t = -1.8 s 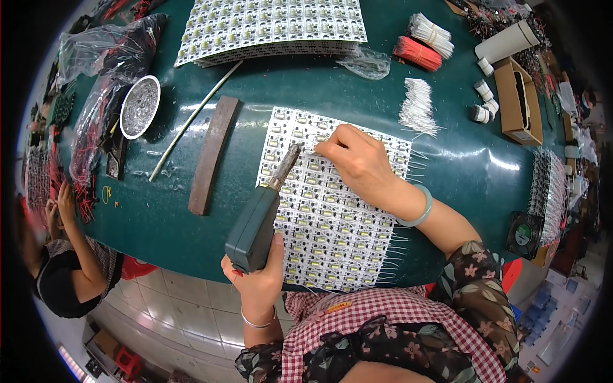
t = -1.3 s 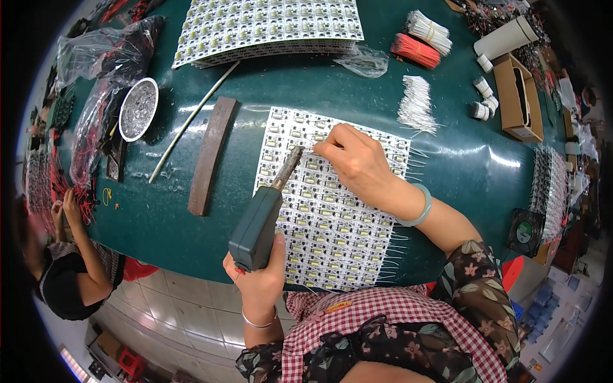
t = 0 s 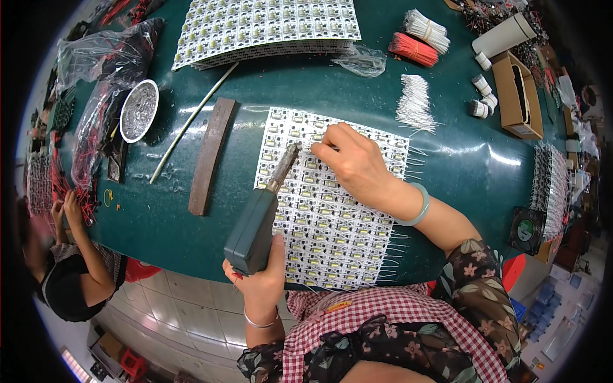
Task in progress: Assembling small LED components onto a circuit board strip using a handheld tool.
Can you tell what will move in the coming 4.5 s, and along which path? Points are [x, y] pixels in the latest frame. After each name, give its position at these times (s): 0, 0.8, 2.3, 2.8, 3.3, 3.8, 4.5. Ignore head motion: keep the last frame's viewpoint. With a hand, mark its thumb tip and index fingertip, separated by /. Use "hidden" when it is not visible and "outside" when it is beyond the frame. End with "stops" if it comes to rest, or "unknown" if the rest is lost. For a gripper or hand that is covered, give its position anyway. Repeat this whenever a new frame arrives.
dark green soldering gun: [255, 222] [259, 220] [162, 217] [252, 226] [255, 225] [245, 230] [249, 236]
left hand: [279, 238]/[266, 230] [280, 237]/[269, 228] [198, 225]/[181, 212] [273, 242]/[261, 232] [278, 243]/[266, 233] [273, 247]/[259, 230] [270, 252]/[257, 237]
right hand: [328, 157]/[324, 151] [327, 157]/[325, 154] [326, 166]/[317, 159] [326, 166]/[319, 159] [326, 166]/[321, 160] [326, 167]/[321, 160] [327, 166]/[316, 162]

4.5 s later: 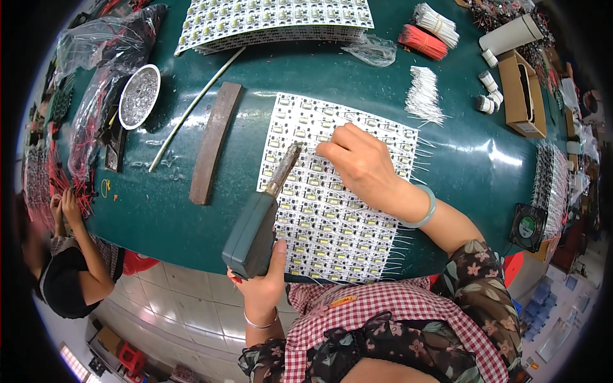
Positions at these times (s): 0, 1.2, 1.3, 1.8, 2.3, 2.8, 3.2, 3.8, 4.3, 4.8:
dark green soldering gun: [253, 226] [255, 231] [252, 233] [254, 234] [263, 230] [264, 229] [252, 237] [249, 239] [259, 239] [264, 238]
left hand: [275, 243]/[261, 227] [277, 248]/[264, 235] [279, 248]/[264, 235] [280, 250]/[265, 238] [283, 248]/[267, 234] [285, 246]/[276, 239] [280, 251]/[265, 238] [277, 254]/[263, 240] [278, 256]/[266, 241] [285, 256]/[276, 249]
right hand: [335, 155]/[324, 150] [337, 156]/[330, 152] [339, 158]/[332, 154] [334, 167]/[324, 159] [332, 165]/[323, 158] [332, 164]/[323, 158] [332, 164]/[324, 159] [336, 171]/[329, 168] [332, 166]/[327, 166] [333, 168]/[328, 167]

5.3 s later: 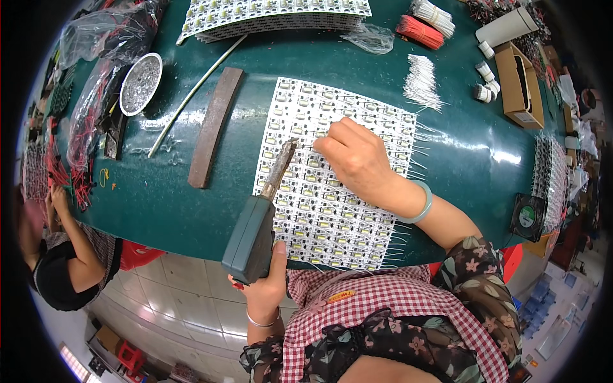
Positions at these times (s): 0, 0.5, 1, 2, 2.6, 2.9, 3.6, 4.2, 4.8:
left hand: [273, 245]/[261, 228] [276, 246]/[261, 230] [277, 246]/[265, 233] [274, 246]/[264, 233] [276, 247]/[263, 234] [278, 250]/[264, 236] [284, 252]/[273, 245] [282, 254]/[270, 245] [279, 255]/[265, 245]
right hand: [332, 150]/[329, 150] [325, 163]/[325, 161] [325, 162]/[328, 162] [323, 164]/[325, 163] [355, 165]/[341, 155] [326, 162]/[323, 161] [321, 161]/[321, 159] [327, 160]/[330, 164] [328, 174]/[323, 169]

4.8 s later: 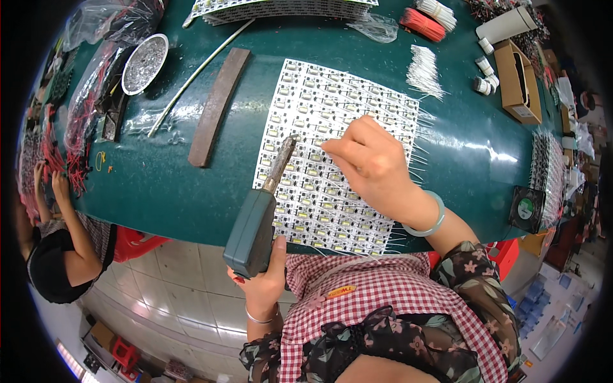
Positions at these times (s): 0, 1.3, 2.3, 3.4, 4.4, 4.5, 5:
dark green soldering gun: [252, 224] [261, 222] [261, 219] hidden [188, 216] [201, 222] [247, 234]
left hand: [280, 239]/[265, 229] [285, 239]/[273, 230] [279, 237]/[270, 226] [146, 191]/[139, 193] [221, 230]/[217, 222] [233, 239]/[214, 221] [273, 248]/[256, 235]
right hand: [334, 154]/[329, 147] [324, 157]/[328, 159] [325, 156]/[328, 158] [301, 156]/[304, 156] [303, 154]/[309, 153] [310, 155]/[314, 153] [324, 152]/[324, 151]

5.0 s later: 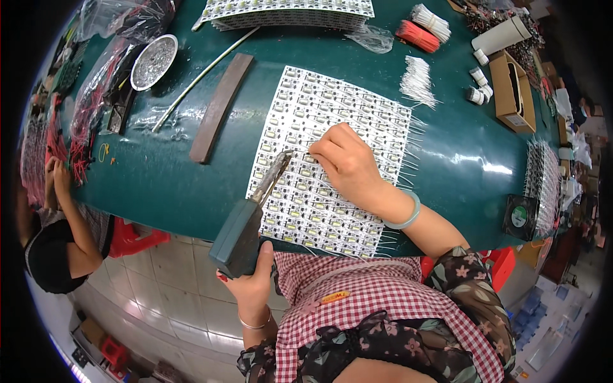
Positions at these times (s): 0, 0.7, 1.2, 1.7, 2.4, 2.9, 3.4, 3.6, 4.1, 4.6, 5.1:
dark green soldering gun: [240, 230] [253, 227] [249, 234] [245, 237] [252, 237] [253, 234] [236, 243] [226, 239] [231, 233] [221, 221] [217, 222]
small bunch of short white wires: hidden hidden hidden hidden hidden hidden hidden hidden [413, 103] [414, 96] [427, 107]
left hand: [265, 244]/[249, 231] [275, 242]/[264, 234] [272, 245]/[260, 238] [271, 247]/[258, 239] [274, 247]/[262, 240] [273, 247]/[263, 240] [260, 248]/[246, 237] [254, 244]/[240, 232] [258, 241]/[242, 228] [251, 233]/[252, 243] [246, 232]/[255, 251]
right hand: [318, 155]/[318, 153] [326, 154]/[318, 152] [326, 155]/[318, 153] [315, 161]/[317, 160] [310, 166]/[313, 164] [310, 165]/[313, 163] [313, 166]/[315, 167] [320, 159]/[325, 158] [417, 105]/[422, 99] [414, 98]/[419, 98] [437, 111]/[437, 112]

